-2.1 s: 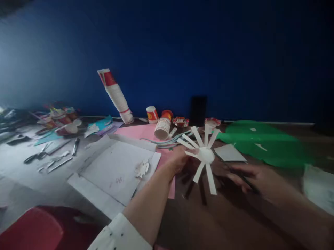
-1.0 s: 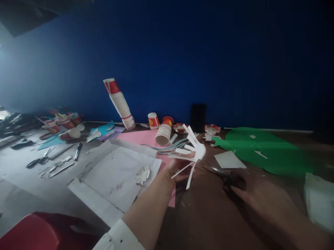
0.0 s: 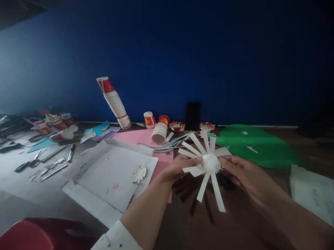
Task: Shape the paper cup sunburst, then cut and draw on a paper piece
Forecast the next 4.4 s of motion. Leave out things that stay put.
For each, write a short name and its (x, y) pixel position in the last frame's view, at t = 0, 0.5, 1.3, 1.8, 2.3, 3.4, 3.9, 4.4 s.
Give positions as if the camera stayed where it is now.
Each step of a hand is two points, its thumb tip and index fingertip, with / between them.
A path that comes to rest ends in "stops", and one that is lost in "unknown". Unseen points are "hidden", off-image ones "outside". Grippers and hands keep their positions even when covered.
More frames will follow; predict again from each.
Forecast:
white paper cup sunburst: (210, 164) (200, 160) (201, 163) (212, 148) (208, 148) (206, 149) (206, 149) (203, 151)
left hand: (206, 158)/(202, 161) (203, 158)/(200, 154) (202, 158)/(198, 154) (191, 152)/(198, 154) (210, 157)/(206, 156) (203, 157)/(203, 157) (206, 157)/(205, 157) (208, 154)/(203, 156)

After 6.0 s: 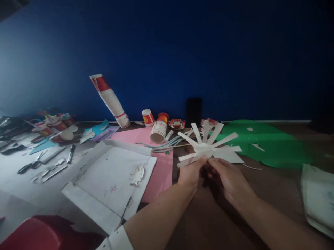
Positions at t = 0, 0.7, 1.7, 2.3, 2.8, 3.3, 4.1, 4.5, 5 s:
right hand: (204, 159)/(210, 165) (203, 159)/(206, 164) (205, 158)/(204, 160) (205, 158)/(206, 162) (204, 161)/(206, 162) (205, 160)/(207, 163) (207, 157)/(209, 163) (206, 159)/(206, 161) (209, 158)/(208, 163)

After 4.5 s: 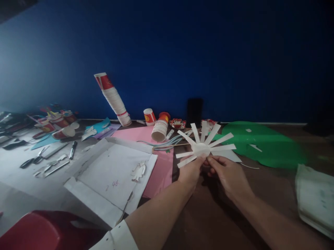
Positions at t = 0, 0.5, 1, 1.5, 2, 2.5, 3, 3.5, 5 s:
left hand: (209, 153)/(203, 157) (209, 153)/(206, 158) (207, 152)/(202, 157) (204, 153)/(201, 156) (205, 155)/(203, 156) (204, 155)/(201, 157) (201, 154)/(200, 156) (206, 154)/(203, 157) (207, 150)/(205, 158)

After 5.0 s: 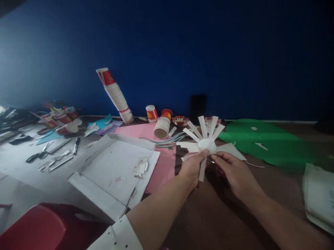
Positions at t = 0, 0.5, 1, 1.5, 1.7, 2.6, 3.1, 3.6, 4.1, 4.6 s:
left hand: (212, 147)/(209, 155) (211, 148)/(206, 153) (208, 148)/(204, 154) stops
right hand: (209, 154)/(209, 156) (210, 155)/(210, 160) (206, 155)/(207, 160) (206, 155)/(209, 162) (205, 155)/(206, 160) (206, 156)/(202, 156) (205, 157)/(200, 155) (204, 157)/(202, 158) (205, 158)/(202, 154) (205, 157)/(203, 156)

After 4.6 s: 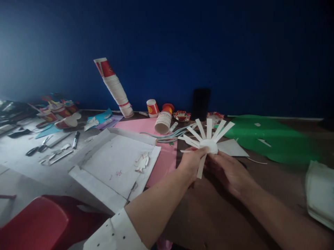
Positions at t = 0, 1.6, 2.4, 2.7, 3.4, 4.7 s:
right hand: (208, 153)/(206, 152) (209, 153)/(208, 160) (209, 151)/(211, 160) unknown

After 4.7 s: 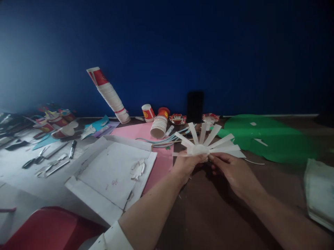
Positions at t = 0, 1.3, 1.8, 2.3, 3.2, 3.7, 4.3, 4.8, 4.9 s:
right hand: (206, 156)/(208, 156) (208, 158)/(209, 163) (207, 157)/(208, 160) stops

